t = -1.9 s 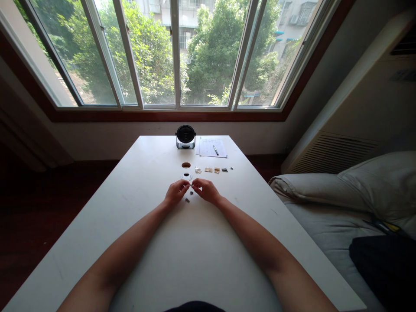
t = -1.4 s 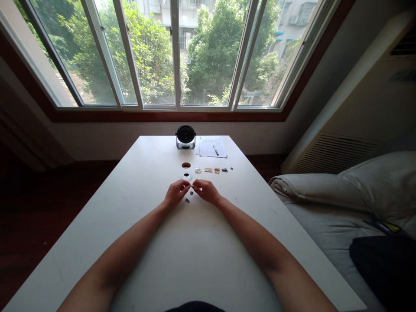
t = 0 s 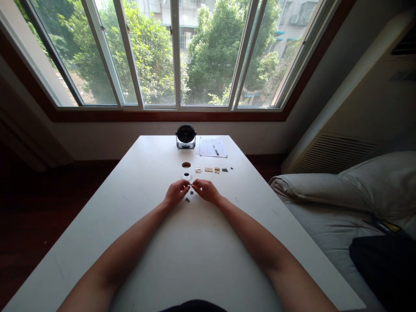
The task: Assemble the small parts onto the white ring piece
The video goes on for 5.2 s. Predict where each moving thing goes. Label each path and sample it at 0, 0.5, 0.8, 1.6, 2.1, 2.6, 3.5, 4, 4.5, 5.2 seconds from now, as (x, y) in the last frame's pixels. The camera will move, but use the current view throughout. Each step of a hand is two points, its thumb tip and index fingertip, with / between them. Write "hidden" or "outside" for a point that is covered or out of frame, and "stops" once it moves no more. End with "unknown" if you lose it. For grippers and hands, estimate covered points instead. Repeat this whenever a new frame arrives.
small dark metal part: (191, 184) (191, 185) (191, 184) (191, 184) (191, 184) (191, 184) (223, 169) (234, 171) stops
left hand: (189, 187)/(191, 186) (189, 187)/(191, 186) (190, 187)/(191, 187) (189, 187)/(190, 187) (190, 187)/(191, 187) (190, 186)/(191, 188) (191, 193)/(193, 190) stops
right hand: (194, 187)/(194, 188) (194, 187)/(194, 189) (194, 186)/(195, 189) (193, 188)/(193, 188) (193, 187)/(193, 188) (194, 187)/(192, 185) (225, 171)/(225, 171) (236, 173)/(236, 173) stops

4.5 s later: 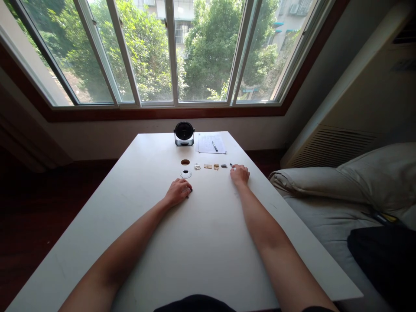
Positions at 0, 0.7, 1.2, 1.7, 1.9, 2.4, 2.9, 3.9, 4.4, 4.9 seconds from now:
small dark metal part: (191, 190) (191, 190) (190, 190) (189, 186) stops
left hand: (189, 190)/(192, 190) (190, 192)/(192, 191) (189, 191)/(192, 189) (187, 188)/(189, 187) (187, 184)/(188, 184) (188, 182)/(188, 184) (188, 181)/(189, 184) (188, 183)/(189, 184) stops
right hand: (234, 169)/(233, 167) (233, 169)/(233, 167) (233, 169)/(233, 166) (203, 176)/(201, 177) (196, 183)/(194, 182) (193, 184)/(191, 185) stops

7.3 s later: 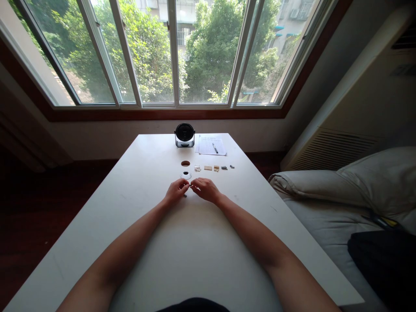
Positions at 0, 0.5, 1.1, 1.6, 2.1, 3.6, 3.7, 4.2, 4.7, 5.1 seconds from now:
small dark metal part: (190, 185) (190, 184) (228, 167) (235, 170) stops
small dark metal part: (185, 196) (185, 196) hidden hidden (186, 192) (187, 190) (186, 189) (186, 187) (188, 182) (188, 182)
left hand: (189, 186)/(189, 187) (189, 186)/(188, 188) (184, 197)/(192, 197) (187, 192)/(190, 193) (186, 191)/(188, 191) (187, 191)/(189, 190) (187, 190)/(188, 190) (186, 189)/(188, 190) (188, 183)/(187, 182) (189, 182)/(188, 183)
right hand: (193, 187)/(193, 187) (194, 187)/(192, 187) (230, 169)/(230, 168) (237, 172)/(238, 173) (236, 172)/(236, 171) (233, 172)/(236, 169) (233, 173)/(236, 169) (234, 172)/(237, 168) (200, 178)/(196, 177) (193, 185)/(189, 184)

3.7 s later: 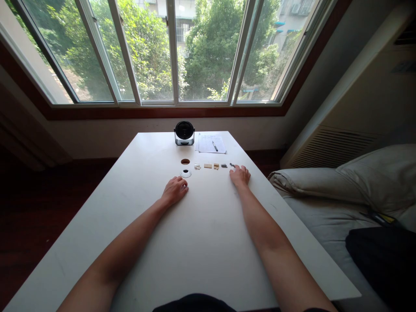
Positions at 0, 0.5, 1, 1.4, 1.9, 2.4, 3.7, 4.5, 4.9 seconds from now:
right hand: (233, 170)/(236, 166) (234, 170)/(237, 166) (200, 176)/(196, 175) (193, 183)/(189, 182) (191, 184)/(190, 183) stops

